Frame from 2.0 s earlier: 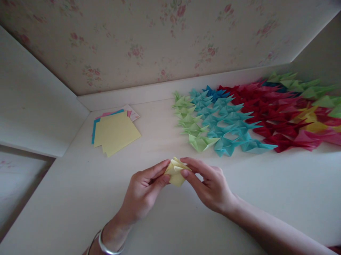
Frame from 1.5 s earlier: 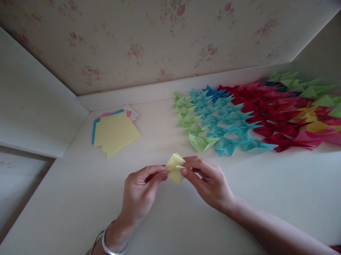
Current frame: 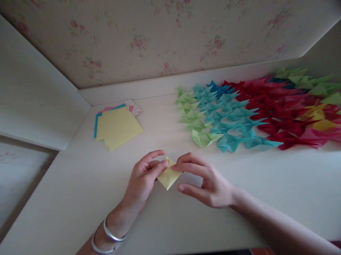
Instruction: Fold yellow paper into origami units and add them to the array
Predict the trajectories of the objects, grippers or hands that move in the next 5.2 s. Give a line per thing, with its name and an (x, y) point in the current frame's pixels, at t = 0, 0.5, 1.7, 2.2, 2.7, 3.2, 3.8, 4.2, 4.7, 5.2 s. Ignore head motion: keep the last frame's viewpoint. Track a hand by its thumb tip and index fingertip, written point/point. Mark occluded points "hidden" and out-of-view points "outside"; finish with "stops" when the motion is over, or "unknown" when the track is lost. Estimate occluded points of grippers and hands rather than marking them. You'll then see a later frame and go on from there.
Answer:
yellow origami boat: (169, 175) (179, 172) (183, 172) (182, 165) (177, 165) (177, 164) (177, 170) (172, 173) (173, 177) (178, 167)
left hand: (169, 162)/(167, 154) (175, 172)/(177, 188) (173, 175)/(181, 170) (173, 170)/(179, 168) (167, 163)/(176, 164) (177, 169)/(180, 162) (174, 168)/(177, 166) (171, 163)/(173, 164) (175, 165)/(174, 167) (176, 164)/(178, 163)
right hand: (180, 185)/(171, 172) (185, 168)/(178, 174) (189, 165)/(182, 159) (188, 161)/(185, 164) (183, 170)/(179, 171) (184, 168)/(176, 171) (180, 171)/(175, 173) (178, 166)/(176, 162) (177, 169)/(177, 165) (179, 164)/(179, 169)

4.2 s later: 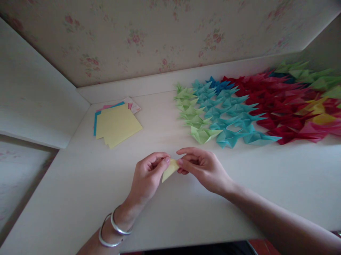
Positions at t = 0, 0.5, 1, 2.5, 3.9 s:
yellow origami boat: (170, 169) (172, 172) (177, 163) (176, 158) (174, 148)
left hand: (170, 159)/(171, 160) (174, 160)/(173, 162) (175, 159)/(177, 159) (172, 163)/(177, 157) (161, 151)/(164, 154)
right hand: (177, 161)/(175, 157) (176, 164)/(176, 161) (178, 159)/(178, 164) (184, 159)/(177, 155) (193, 144)/(188, 149)

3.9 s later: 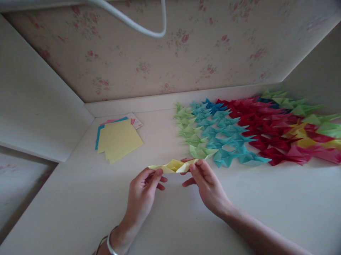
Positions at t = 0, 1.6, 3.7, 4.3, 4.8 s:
yellow origami boat: (174, 167) (180, 176) (258, 93) (260, 96) (260, 96)
right hand: (191, 164)/(187, 169) (195, 163)/(189, 169) (267, 88)/(268, 85) (283, 84)/(285, 82) (241, 152)/(232, 151)

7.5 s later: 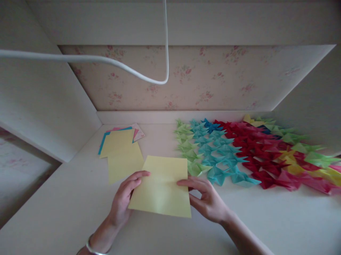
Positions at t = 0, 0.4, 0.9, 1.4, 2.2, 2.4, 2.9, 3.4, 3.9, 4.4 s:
yellow paper sheet: (163, 186) (168, 175) (165, 181) (167, 200) (168, 212) (169, 213) (169, 214) (169, 217) (166, 203) (167, 201)
left hand: (141, 178)/(148, 175) (151, 191)/(152, 177) (153, 183)/(145, 164) (164, 194)/(167, 181) (162, 199)/(171, 186) (164, 201)/(171, 184) (165, 202)/(173, 187) (165, 200)/(173, 187) (159, 192)/(164, 176) (157, 195)/(164, 177)
right hand: (182, 192)/(176, 187) (186, 187)/(183, 187) (186, 180)/(187, 182) (180, 186)/(178, 180) (176, 183)/(173, 183) (177, 182)/(174, 186) (178, 183)/(174, 181) (178, 182)/(176, 182) (179, 179)/(177, 179) (168, 193)/(161, 192)

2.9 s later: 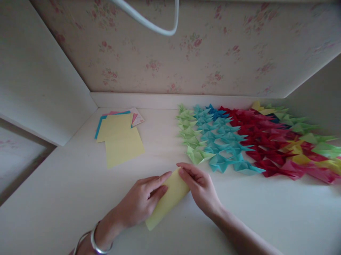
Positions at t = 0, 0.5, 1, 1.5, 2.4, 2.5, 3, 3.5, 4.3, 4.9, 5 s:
yellow paper sheet: (168, 197) (167, 200) (165, 188) (167, 186) (165, 185) (166, 185) (165, 184) (164, 182) (166, 187) (170, 169) (168, 175)
left hand: (166, 188)/(174, 174) (165, 187)/(174, 174) (159, 178)/(165, 163) (157, 182)/(165, 164) (156, 178)/(161, 162) (156, 178)/(161, 162) (154, 177)/(157, 161) (153, 175)/(155, 160) (158, 178)/(160, 163) (153, 175)/(157, 173) (151, 177)/(159, 172)
right hand: (179, 170)/(175, 168) (180, 169)/(178, 169) (182, 166)/(178, 166) (169, 181)/(162, 179) (174, 172)/(166, 183) (175, 172)/(167, 183) (163, 188)/(160, 200) (156, 207)/(155, 218) (185, 164)/(181, 173) (177, 175)/(169, 181) (178, 180)/(171, 175)

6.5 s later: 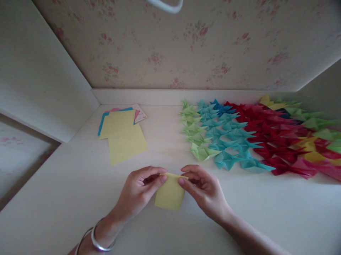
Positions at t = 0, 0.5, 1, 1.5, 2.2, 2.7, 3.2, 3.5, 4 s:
yellow paper sheet: (171, 191) (170, 190) (169, 185) (166, 183) (163, 196) (162, 190) (177, 197) (170, 178) (166, 167)
left hand: (166, 178)/(168, 175) (164, 174)/(166, 171) (159, 172)/(161, 172) (156, 168)/(158, 167) (160, 171)/(160, 179) (157, 166)/(158, 170) (164, 179)/(168, 172) (164, 173)/(163, 186) (162, 169)/(164, 181)
right hand: (179, 180)/(180, 174) (181, 174)/(178, 171) (177, 174)/(178, 188) (173, 181)/(175, 199) (173, 184)/(184, 205) (175, 179)/(174, 195) (183, 176)/(188, 189) (195, 167)/(188, 165) (178, 195)/(174, 190)

